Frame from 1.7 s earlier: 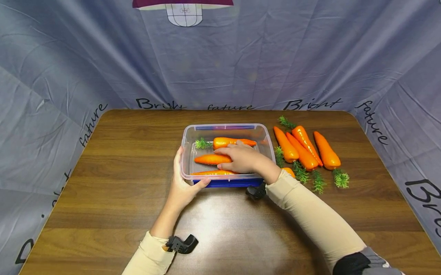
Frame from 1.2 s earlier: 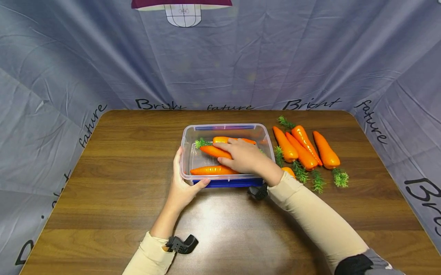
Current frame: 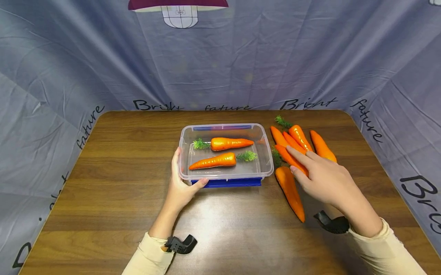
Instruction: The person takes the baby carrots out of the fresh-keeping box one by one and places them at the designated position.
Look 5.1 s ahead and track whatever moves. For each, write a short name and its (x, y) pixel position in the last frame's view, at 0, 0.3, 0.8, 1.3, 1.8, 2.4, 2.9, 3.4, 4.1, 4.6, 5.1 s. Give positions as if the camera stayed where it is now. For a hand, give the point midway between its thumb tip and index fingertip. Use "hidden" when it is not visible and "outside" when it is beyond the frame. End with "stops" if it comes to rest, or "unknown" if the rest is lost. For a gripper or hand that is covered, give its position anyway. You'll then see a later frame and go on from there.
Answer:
orange toy carrot with green top: (295, 163) (307, 177) (311, 184) (308, 188) (308, 189) (306, 189) (305, 192) (298, 176) stops
right hand: (293, 156) (305, 170) (308, 179) (305, 180) (305, 182) (305, 182) (310, 178) (295, 152) (241, 145) (226, 154) (219, 161)

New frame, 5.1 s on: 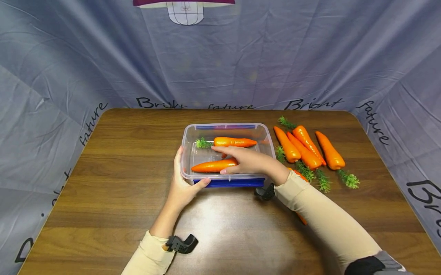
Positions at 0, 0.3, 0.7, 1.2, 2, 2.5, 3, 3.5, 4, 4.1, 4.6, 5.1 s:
orange toy carrot with green top: (218, 166) (218, 166) (223, 162) (227, 156) (238, 147) (271, 150) (318, 175) (335, 194) (335, 198) (335, 198) (334, 198) (331, 197)
right hand: (221, 161) (221, 164) (224, 163) (227, 155) (235, 146) (267, 148) (315, 171) (331, 189) (331, 191) (331, 191) (330, 188) (327, 188)

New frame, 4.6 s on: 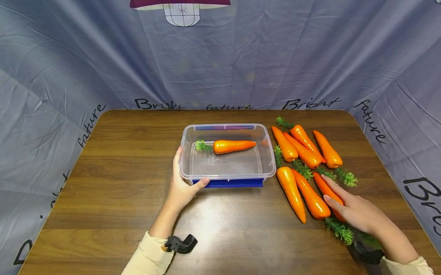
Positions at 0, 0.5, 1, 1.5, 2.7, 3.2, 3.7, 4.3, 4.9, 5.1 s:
orange toy carrot with green top: (232, 146) (232, 146) (232, 146) (232, 146) (232, 146) (232, 146) (224, 146) stops
right hand: (328, 187) (324, 186) (327, 183) (312, 157) (230, 139) (232, 137) (222, 141) (222, 147) stops

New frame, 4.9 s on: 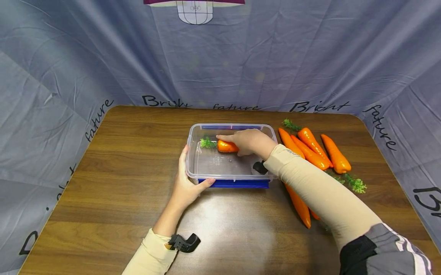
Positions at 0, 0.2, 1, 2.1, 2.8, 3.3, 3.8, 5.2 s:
orange toy carrot with green top: (234, 147) (234, 147) (239, 140) (328, 173) (363, 200) (358, 202) (355, 202) (354, 201)
right hand: (232, 146) (231, 147) (232, 138) (323, 166) (357, 190) (351, 190) (354, 188) (359, 190)

